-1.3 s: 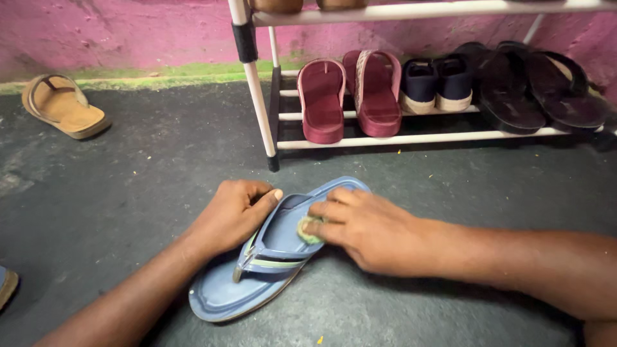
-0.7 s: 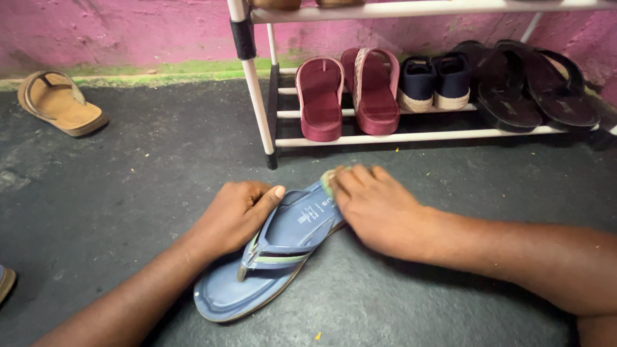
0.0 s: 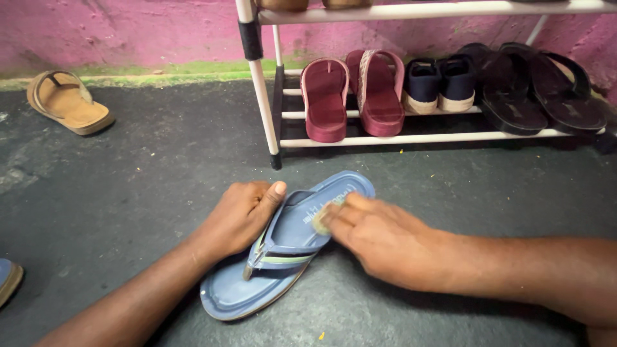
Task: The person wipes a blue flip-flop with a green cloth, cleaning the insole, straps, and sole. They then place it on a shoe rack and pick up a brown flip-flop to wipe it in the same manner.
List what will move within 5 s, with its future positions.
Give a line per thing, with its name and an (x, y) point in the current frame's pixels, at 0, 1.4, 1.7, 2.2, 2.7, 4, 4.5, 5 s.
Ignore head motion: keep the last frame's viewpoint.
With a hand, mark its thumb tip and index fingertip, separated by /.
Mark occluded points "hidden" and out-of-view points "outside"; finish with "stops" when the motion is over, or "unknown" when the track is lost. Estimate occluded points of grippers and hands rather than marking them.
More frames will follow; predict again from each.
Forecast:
blue flip-flop: (284, 247) (312, 234) (299, 250) (295, 233) (295, 235) (298, 220) (293, 218) (311, 241)
green cloth: (322, 220) (350, 189) (347, 177) (324, 186) (365, 149) (357, 158) (321, 238) (358, 181)
left hand: (284, 186)/(266, 211) (332, 306)/(316, 262) (294, 239)/(303, 227) (278, 227)/(299, 217) (277, 219)/(294, 212) (272, 201)/(256, 175) (258, 267)/(250, 196) (298, 281)/(263, 255)
right hand: (354, 241)/(324, 218) (354, 199)/(353, 185) (350, 194)/(341, 171) (345, 204)/(327, 181) (368, 166)/(359, 148) (358, 165)/(359, 152) (349, 263)/(320, 237) (369, 225)/(355, 193)

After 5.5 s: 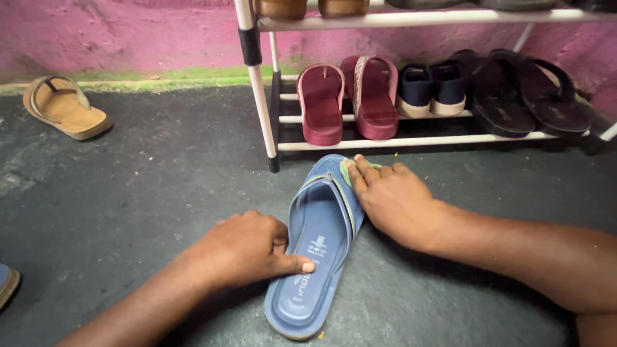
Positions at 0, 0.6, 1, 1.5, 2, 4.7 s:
green cloth: (349, 170) (333, 167) (329, 187) (398, 186) (395, 201) (457, 204)
left hand: (308, 273)/(274, 256) (298, 275)/(291, 236) (300, 283)/(304, 241) (299, 282)/(306, 202) (307, 227)/(300, 225) outside
right hand: (370, 192)/(348, 157) (347, 168)/(326, 159) (353, 186)/(328, 188) (409, 189)/(407, 188) (411, 217)/(404, 205) outside

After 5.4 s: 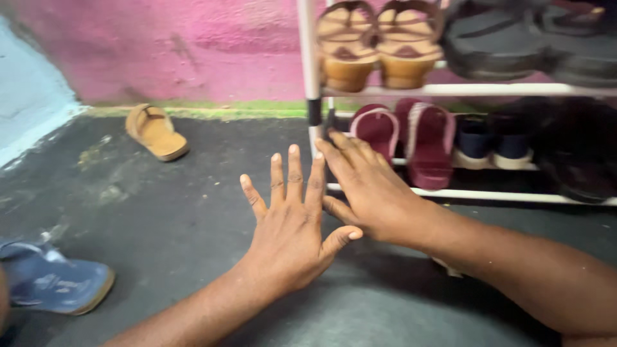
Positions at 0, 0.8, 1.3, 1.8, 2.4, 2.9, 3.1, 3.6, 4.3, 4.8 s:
blue flip-flop: (50, 280) (50, 280) (108, 189) (187, 185) (230, 193) (236, 266) (272, 272) (325, 224) (310, 227) (316, 231)
green cloth: (447, 267) (447, 267) (447, 267) (447, 267) (447, 267) (447, 267) (428, 231) (401, 206) (349, 200) (353, 201)
left hand: (360, 231)/(313, 156) (245, 200)/(200, 166) (255, 204)/(216, 158) (291, 225)/(254, 164) (241, 204)/(222, 172) (221, 256)/(248, 242) (266, 245)/(290, 235) (322, 227)/(326, 202) stops
right hand: (317, 202)/(317, 137) (248, 222)/(232, 173) (256, 204)/(230, 164) (269, 233)/(256, 188) (273, 253)/(262, 210) (370, 245)/(352, 203) (450, 265)/(437, 234) (412, 222)/(405, 213) (379, 261)/(358, 220) (390, 279)/(360, 219)

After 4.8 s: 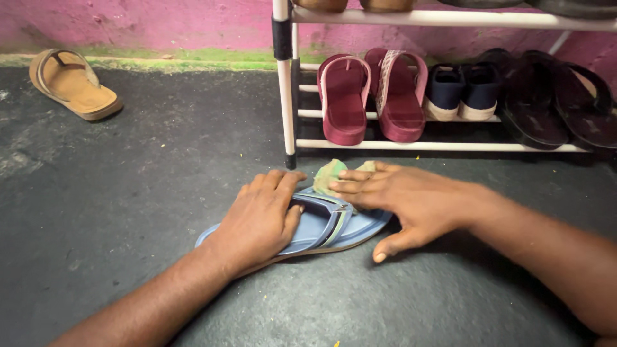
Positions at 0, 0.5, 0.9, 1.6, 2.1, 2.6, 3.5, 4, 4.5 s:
green cloth: (337, 178) (327, 178) (369, 188) (406, 207) (354, 190) (327, 237) (385, 203) (379, 206) (356, 192)
left hand: (299, 210)/(301, 176) (300, 210)/(301, 174) (300, 208)/(300, 173) (299, 207)/(301, 175) (289, 201)/(298, 173) (284, 199)/(301, 178) (289, 204)/(303, 184) (290, 204)/(302, 183) (288, 200)/(277, 174)
right hand: (382, 263)/(343, 196) (373, 266)/(330, 200) (408, 221)/(362, 200) (412, 211)/(383, 201) (372, 212)/(348, 193) (352, 272)/(323, 252) (393, 210)/(380, 207) (391, 211)/(378, 207) (362, 204)/(358, 192)

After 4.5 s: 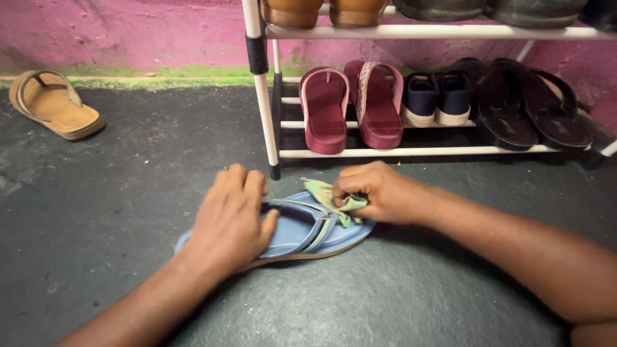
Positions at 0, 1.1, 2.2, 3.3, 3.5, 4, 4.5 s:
green cloth: (335, 200) (306, 220) (251, 213) (290, 212) (301, 193) (252, 217) (272, 205)
left hand: (273, 212)/(263, 187) (296, 238)/(298, 223) (248, 229)/(251, 205) (276, 220)/(290, 202) (297, 239)/(307, 221) (253, 232)/(236, 234) (264, 234)/(280, 210)
right hand: (347, 213)/(343, 201) (332, 275)/(315, 175) (325, 262)/(304, 191) (326, 260)/(305, 192) (330, 261)/(305, 192) (326, 261)/(307, 186) (327, 260)/(307, 191)

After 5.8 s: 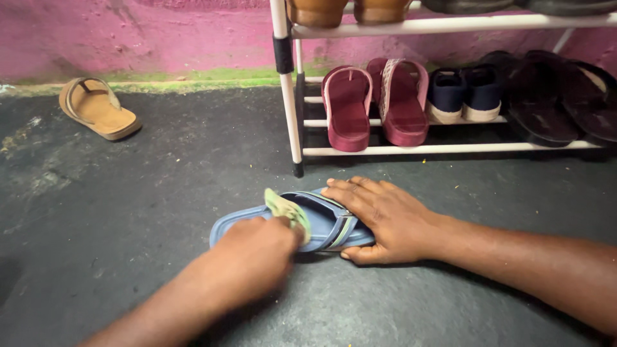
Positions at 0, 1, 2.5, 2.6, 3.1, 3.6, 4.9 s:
green cloth: (287, 212) (242, 245) (241, 241) (243, 240) (234, 221) (280, 199) (358, 203)
left hand: (274, 246)/(283, 239) (236, 245)/(249, 234) (237, 241)/(243, 234) (240, 235)/(242, 232) (233, 229)/(231, 215) (285, 207)/(267, 196) (323, 250)/(315, 224)
right hand: (347, 255)/(325, 190) (350, 254)/(326, 188) (347, 252)/(330, 174) (346, 252)/(329, 175) (347, 253)/(328, 176) (346, 251)/(326, 176) (363, 206)/(353, 196)

